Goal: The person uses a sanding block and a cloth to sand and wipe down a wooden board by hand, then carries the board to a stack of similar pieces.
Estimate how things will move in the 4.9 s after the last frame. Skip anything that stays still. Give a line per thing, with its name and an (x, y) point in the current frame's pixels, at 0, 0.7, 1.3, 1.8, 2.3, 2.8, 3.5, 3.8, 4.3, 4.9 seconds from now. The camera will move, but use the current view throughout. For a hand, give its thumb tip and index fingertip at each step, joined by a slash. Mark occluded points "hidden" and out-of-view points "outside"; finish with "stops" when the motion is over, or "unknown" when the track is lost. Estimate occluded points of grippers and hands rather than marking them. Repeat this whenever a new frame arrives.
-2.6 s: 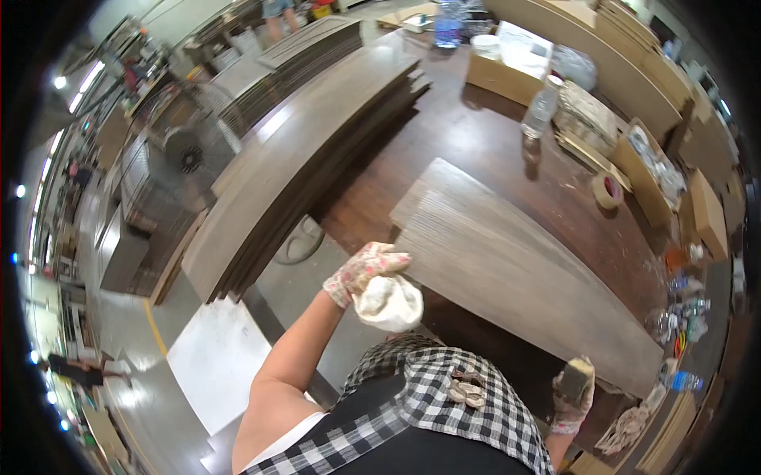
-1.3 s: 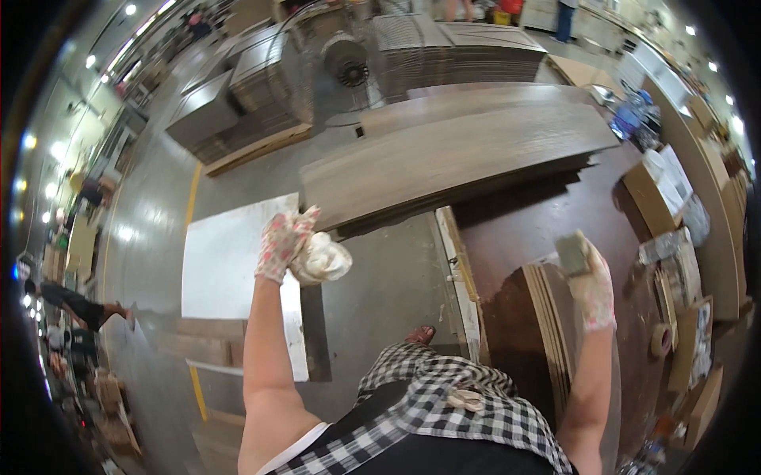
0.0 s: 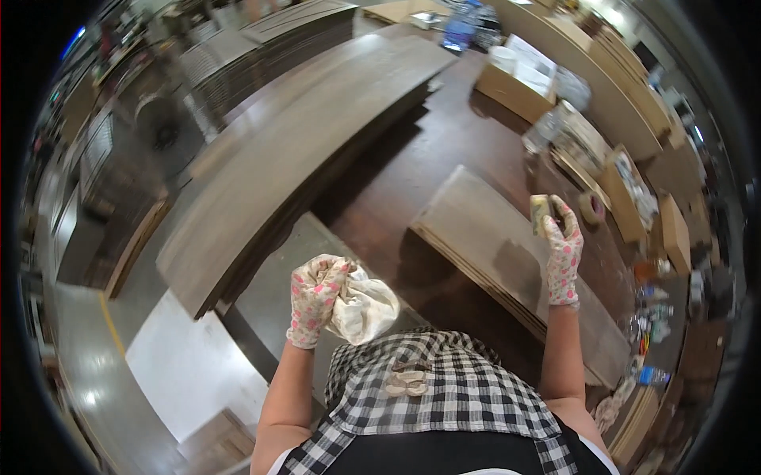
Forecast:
white cloth: (364, 309) (435, 262) (394, 201) (396, 163) (357, 215) (548, 319) (541, 339) (540, 332) (531, 329) (550, 338)
sanding block: (542, 214) (533, 244) (634, 364) (640, 376) (624, 367) (590, 290) (482, 185) (583, 291) (630, 346) (435, 210)
gray-brown wooden board: (517, 261) (517, 261) (546, 310) (556, 298) (523, 289) (523, 289) (517, 290) (528, 297) (534, 297) (501, 274)
left hand: (346, 264)/(350, 267) (438, 219)/(440, 212) (422, 163)/(417, 155) (410, 121)/(412, 118) (341, 174)/(347, 156) (544, 321)/(548, 307) (529, 341)/(538, 329) (528, 334)/(537, 321) (520, 324)/(531, 315) (531, 336)/(540, 323)
right hand: (544, 218)/(551, 198) (535, 254)/(549, 238) (636, 363)/(636, 361) (644, 380)/(645, 370) (630, 385)/(627, 378) (595, 295)/(600, 278) (483, 190)/(486, 174) (583, 299)/(588, 283) (634, 343)/(643, 337) (439, 219)/(431, 196)

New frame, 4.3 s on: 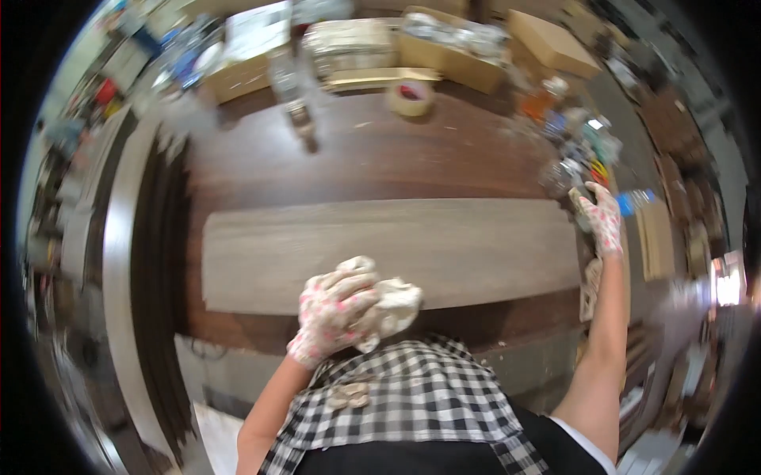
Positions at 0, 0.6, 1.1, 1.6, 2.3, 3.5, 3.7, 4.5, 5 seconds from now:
white cloth: (390, 309) (426, 300) (424, 295) (393, 281) (206, 242) (474, 254) (550, 255) (256, 287) (256, 307)
sanding block: (581, 204) (208, 287) (213, 236) (201, 258) (351, 187) (602, 249) (601, 248) (479, 335) (469, 317)
gray-brown wooden board: (398, 252) (354, 250) (355, 248) (384, 228) (373, 247) (467, 245) (479, 240) (417, 244) (380, 252)
left hand: (373, 312)/(376, 297) (404, 309)/(407, 288) (408, 297)/(410, 273) (375, 294)/(372, 266) (187, 242)/(173, 225) (461, 241)/(472, 217) (546, 243)/(557, 225) (237, 264)/(229, 254) (233, 296)/(219, 286)
right hand: (583, 199)/(591, 184) (214, 292)/(199, 277) (221, 241)/(210, 230) (210, 256)/(199, 239) (359, 190)/(364, 161) (611, 257)/(616, 251) (609, 261)/(614, 253) (500, 338)/(467, 311) (490, 324)/(461, 293)

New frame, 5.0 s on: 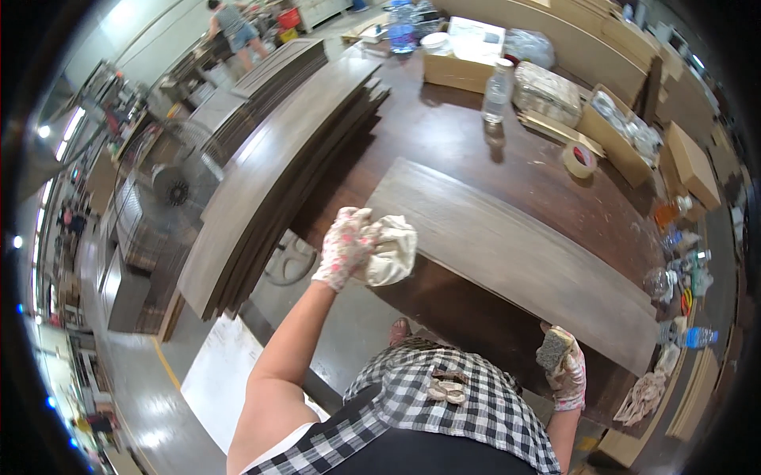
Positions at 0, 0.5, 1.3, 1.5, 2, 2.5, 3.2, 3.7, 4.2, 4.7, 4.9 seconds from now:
white cloth: (389, 249) (388, 293) (249, 337) (266, 356) (274, 268) (359, 218) (370, 218) (364, 214) (342, 199) (332, 231) (461, 275)
sanding block: (554, 348) (580, 344) (302, 178) (343, 191) (532, 225) (541, 251) (551, 221) (661, 316) (680, 341) (670, 360) (628, 299)
gray-brown wooden board: (517, 261) (504, 253) (205, 182) (419, 128) stops
gray-brown wooden board: hidden (514, 242) (514, 242) (514, 242) (514, 242) (514, 242) (514, 242) (556, 273) (574, 269) (531, 276) (531, 276)
left hand: (377, 228)/(367, 214) (394, 256)/(397, 261) (222, 318)/(234, 318) (256, 326)/(265, 330) (245, 242)/(268, 228) (336, 178)/(345, 183) (377, 176)/(383, 172) (375, 170)/(378, 167) (334, 155)/(339, 142) (306, 189)/(307, 173) (465, 237)/(470, 224)
right hand: (571, 358)/(555, 328) (579, 345)/(588, 322) (302, 171)/(303, 173) (344, 185)/(343, 184) (544, 224)/(537, 213) (537, 259)/(557, 237) (552, 227)/(574, 213) (667, 315)/(671, 317) (686, 354)/(684, 336) (677, 372)/(676, 361) (628, 305)/(639, 287)

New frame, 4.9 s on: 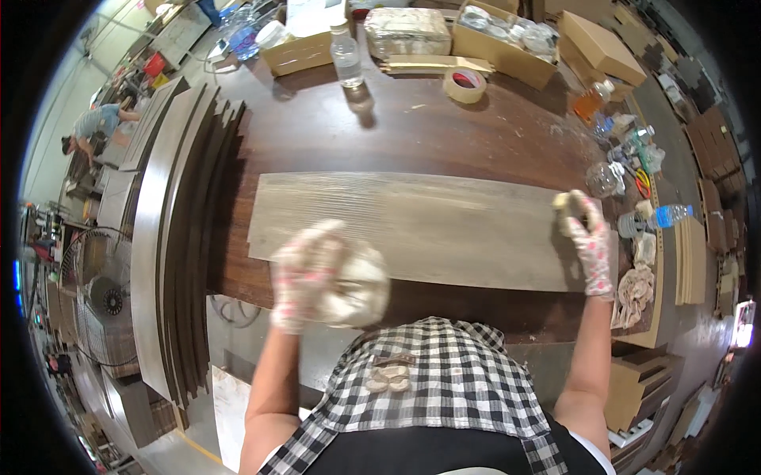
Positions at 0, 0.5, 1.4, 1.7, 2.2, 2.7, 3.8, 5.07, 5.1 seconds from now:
white cloth: (352, 283) (393, 302) (377, 298) (408, 259) (592, 257) (497, 209) (271, 285) (173, 408) (170, 400)
sanding block: (567, 213) (368, 188) (571, 214) (627, 220) (620, 243) (625, 244) (502, 299) (179, 226) (185, 216)
gray-brown wooden board: (440, 232) (413, 223) (457, 236) (504, 235) (508, 229) (479, 240) (430, 225) (155, 234) (155, 234)
left hand: (338, 242)/(338, 225) (405, 272)/(408, 262) (366, 257)/(371, 254) (377, 221)/(382, 208) (596, 253)/(606, 237) (487, 200)/(494, 181) (267, 271)/(277, 272) (169, 407)/(162, 400) (166, 404)/(157, 395)
right hand: (569, 219)/(575, 195) (371, 196)/(366, 169) (572, 224)/(575, 201) (629, 221)/(637, 212) (628, 253)/(632, 245) (631, 249)/(636, 242) (523, 290)/(505, 273) (179, 206)/(175, 209) (185, 195)/(179, 199)

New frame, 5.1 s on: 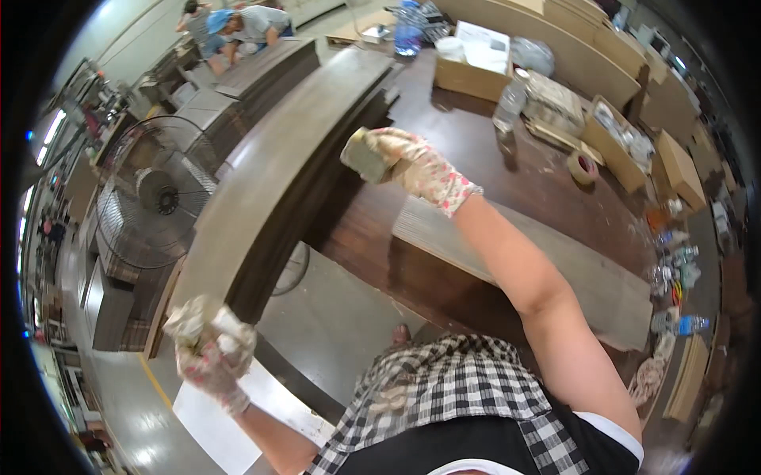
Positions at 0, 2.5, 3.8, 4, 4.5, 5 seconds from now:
white cloth: (212, 331) (554, 275) (488, 280) (475, 279) (442, 274) (572, 313)
sanding block: (366, 156) (618, 268) (436, 177) (525, 217) (658, 308) (652, 331)
narrow gray-brown wooden board: (553, 264) (553, 264) (525, 248) (534, 257) (550, 284) (591, 287)
left hand: (206, 334)/(194, 318) (548, 274)/(556, 246) (487, 281)/(485, 263) (474, 276)/(470, 258) (439, 246)/(434, 237) (572, 302)/(587, 283)
right hand: (385, 138)/(366, 137) (627, 271)/(630, 261) (436, 182)/(437, 163) (524, 225)/(527, 207) (652, 306)/(660, 299) (656, 330)/(655, 323)

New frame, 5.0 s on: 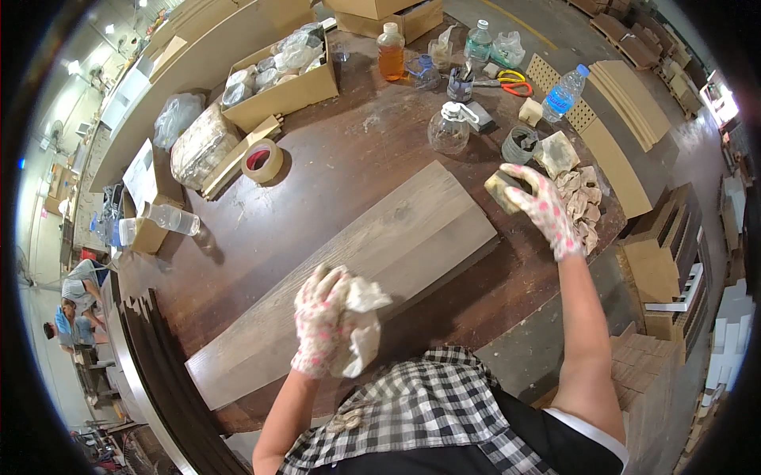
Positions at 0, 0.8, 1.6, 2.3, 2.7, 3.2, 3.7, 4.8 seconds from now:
white cloth: (360, 323) (266, 306) (241, 397) (283, 446) (279, 438) (269, 472) outside (261, 439)
sanding block: (505, 190) (483, 179) (418, 329) (389, 334) (332, 309) (266, 355) (171, 419) (310, 262)
narrow gray-brown wooden board: (357, 271) (324, 298) (336, 287) (301, 350) (263, 348) (215, 380) (171, 438) (145, 428)
left hand: (350, 312)/(344, 278) (248, 293)/(234, 278) (225, 400)/(219, 396) (268, 436)/(268, 427) (269, 434)/(267, 425) (251, 474)/(248, 465) outside (242, 428)/(238, 417)
right hand: (507, 189)/(505, 170) (493, 183)/(501, 161) (417, 332)/(410, 303) (388, 335)/(377, 309) (330, 310)/(317, 285) (258, 361)/(250, 331) (161, 417)/(164, 413) (313, 255)/(307, 240)

